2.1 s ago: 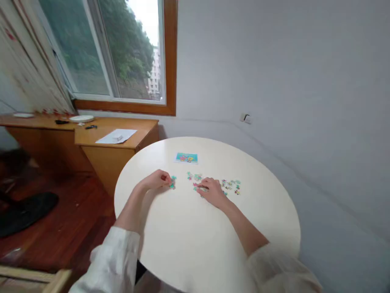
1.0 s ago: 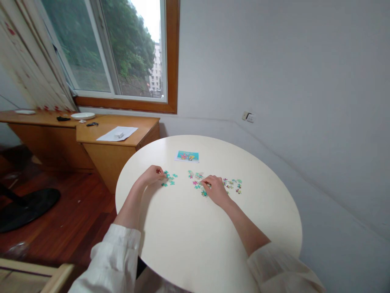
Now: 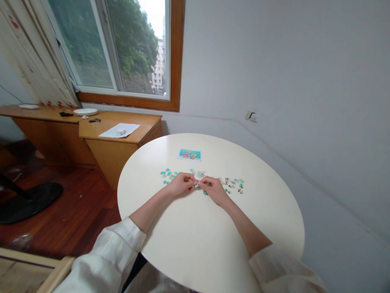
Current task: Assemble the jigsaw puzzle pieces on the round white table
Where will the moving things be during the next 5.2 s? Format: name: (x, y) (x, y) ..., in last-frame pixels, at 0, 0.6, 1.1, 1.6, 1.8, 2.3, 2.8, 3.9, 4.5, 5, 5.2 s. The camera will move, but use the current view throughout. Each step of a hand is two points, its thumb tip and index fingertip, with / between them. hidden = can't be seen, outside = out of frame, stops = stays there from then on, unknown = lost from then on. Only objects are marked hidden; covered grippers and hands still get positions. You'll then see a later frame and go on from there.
pale green puzzle piece: (197, 182) (184, 173) (183, 175) (183, 175) (183, 175) hidden hidden hidden hidden hidden hidden
turquoise puzzle piece: (199, 186) (199, 186) (199, 186) (199, 186) (199, 186) (199, 186) (199, 186) (195, 186) (195, 187) (194, 188) (186, 188)
left hand: (199, 185)/(196, 186) (185, 171)/(186, 172) (182, 171)/(181, 172) (183, 173)/(182, 175) (182, 175)/(182, 176) (181, 178)/(180, 178) (185, 176)/(185, 178) (194, 183)/(194, 186) (196, 186)/(196, 185) (195, 186)/(194, 187) (186, 186)/(186, 188)

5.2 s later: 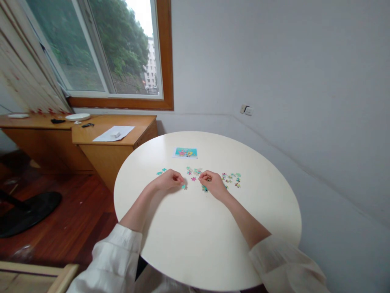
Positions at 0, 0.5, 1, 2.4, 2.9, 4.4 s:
turquoise puzzle piece: (184, 186) (174, 188) (169, 187) hidden hidden hidden
left hand: (184, 185)/(183, 187) (174, 188)/(172, 189) (168, 187)/(167, 187) (182, 178)/(182, 180) (183, 181)/(184, 183) (186, 182)/(186, 184)

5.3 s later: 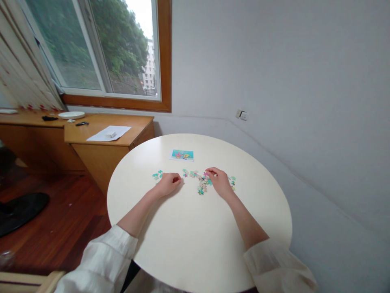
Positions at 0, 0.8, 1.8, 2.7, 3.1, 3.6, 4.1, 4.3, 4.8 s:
bright pink puzzle piece: (206, 173) (222, 175) hidden (221, 175) stops
dark patterned puzzle piece: (202, 178) (202, 178) (202, 178) (242, 176) (241, 179) (241, 180) hidden hidden hidden
right hand: (208, 172)/(205, 172) (223, 173)/(223, 172) (202, 180)/(201, 180) (244, 173)/(242, 174) (243, 178)/(244, 178) (243, 176)/(245, 175) (234, 173)/(233, 171) (232, 172)/(231, 171) (230, 171)/(229, 171)

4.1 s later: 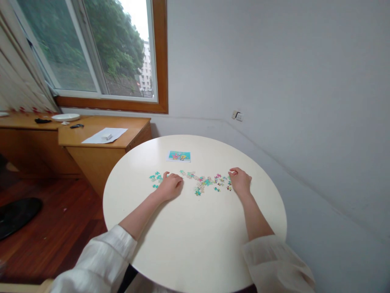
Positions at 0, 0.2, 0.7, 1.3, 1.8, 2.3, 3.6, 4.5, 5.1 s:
pink and blue puzzle piece: (182, 179) (181, 181) hidden hidden hidden (182, 182) (240, 183) (239, 186) (239, 188)
left hand: (181, 182)/(183, 186) (180, 182)/(180, 184) (179, 184)/(179, 185) (180, 185)/(180, 183) (179, 185)/(179, 184) (182, 182)/(181, 184) (187, 181)/(186, 184) (173, 173)/(175, 174) (179, 177)/(181, 178)
right hand: (230, 173)/(230, 171) (229, 172)/(228, 171) (227, 171)/(226, 172) (226, 172)/(225, 172) (225, 172)/(224, 172) (209, 173)/(206, 173) (239, 182)/(239, 183) (221, 175)/(219, 175) (183, 178)/(183, 179)

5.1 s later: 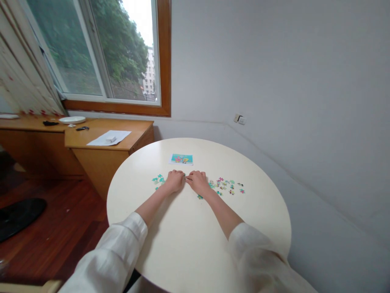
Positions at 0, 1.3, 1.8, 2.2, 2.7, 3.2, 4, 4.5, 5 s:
green puzzle piece: hidden (192, 179) (194, 180) (191, 179) (183, 178) (180, 178) (175, 177) (175, 176) hidden
right hand: (186, 179)/(186, 180) (193, 176)/(192, 178) (196, 176)/(193, 177) (193, 178)/(191, 177) (189, 180)/(186, 180) (186, 187)/(184, 189) (186, 187)/(185, 187) stops

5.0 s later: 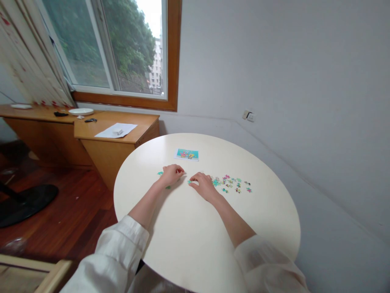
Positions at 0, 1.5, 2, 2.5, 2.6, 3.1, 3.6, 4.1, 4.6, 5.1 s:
mint green puzzle piece: hidden hidden (201, 176) (201, 175) (201, 175) (193, 175) (193, 173) (192, 174) (190, 176) (186, 181)
left hand: (183, 172)/(184, 173) (185, 181)/(189, 182) (187, 183)/(188, 184) (189, 177)/(188, 181) (187, 175)/(187, 181) (190, 171)/(190, 177) (191, 173)/(193, 173) (190, 173)/(192, 172) (188, 175)/(190, 176) (184, 180)/(185, 181)
right hand: (190, 183)/(190, 182) (195, 177)/(192, 179) (207, 173)/(203, 172) (203, 176)/(201, 175) (204, 176)/(201, 175) (198, 172)/(193, 175) (195, 174)/(192, 171) (193, 176)/(190, 173) (192, 177)/(191, 176) (195, 175)/(194, 176)

